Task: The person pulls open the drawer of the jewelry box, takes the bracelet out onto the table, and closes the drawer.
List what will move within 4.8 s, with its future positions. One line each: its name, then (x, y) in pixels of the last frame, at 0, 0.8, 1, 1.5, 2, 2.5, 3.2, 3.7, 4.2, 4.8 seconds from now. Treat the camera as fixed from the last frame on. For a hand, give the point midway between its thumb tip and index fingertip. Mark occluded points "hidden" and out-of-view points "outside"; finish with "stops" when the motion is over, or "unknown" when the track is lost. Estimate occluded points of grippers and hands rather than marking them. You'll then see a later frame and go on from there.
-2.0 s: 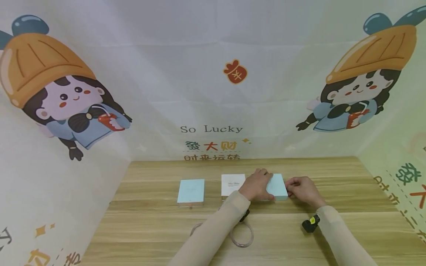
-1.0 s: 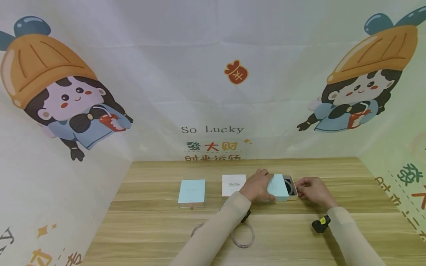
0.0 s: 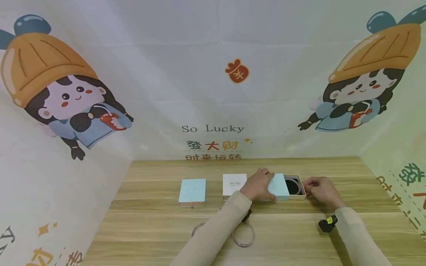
right hand: (293, 183) (298, 183) (298, 182) (297, 180) (294, 176) (287, 177) (278, 181) (277, 182) (276, 182) (282, 180)

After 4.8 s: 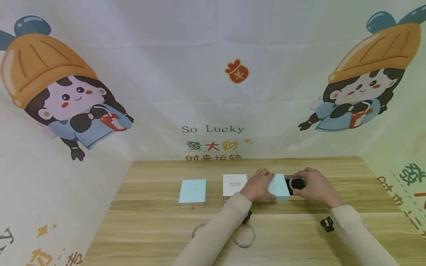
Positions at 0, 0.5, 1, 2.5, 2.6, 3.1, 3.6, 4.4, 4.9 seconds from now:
translucent bangle bracelet: (298, 183) (298, 190) (292, 207) (285, 232) stops
right hand: (282, 180) (281, 185) (276, 200) (269, 223) (270, 220) (275, 201) (283, 179) (296, 172) (296, 179)

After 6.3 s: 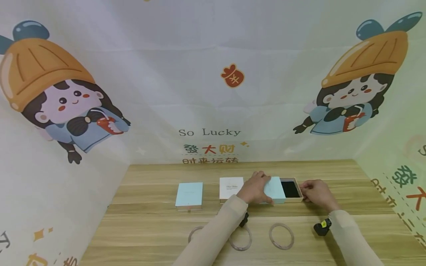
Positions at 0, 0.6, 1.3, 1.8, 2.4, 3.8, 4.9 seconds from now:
left hand: (263, 185) (263, 185) (264, 185) (264, 186) (262, 181) (255, 185) (254, 176)
right hand: (290, 185) (282, 186) (275, 186) (274, 186) (276, 177) (270, 181) (275, 192)

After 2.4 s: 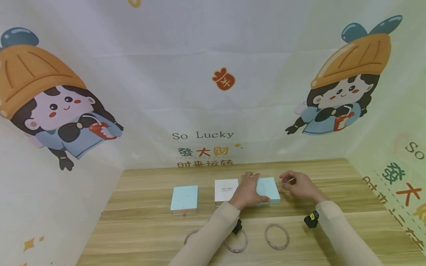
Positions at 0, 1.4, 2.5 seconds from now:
left hand: (256, 182) (250, 186) (249, 177)
right hand: (271, 178) (265, 182) (270, 192)

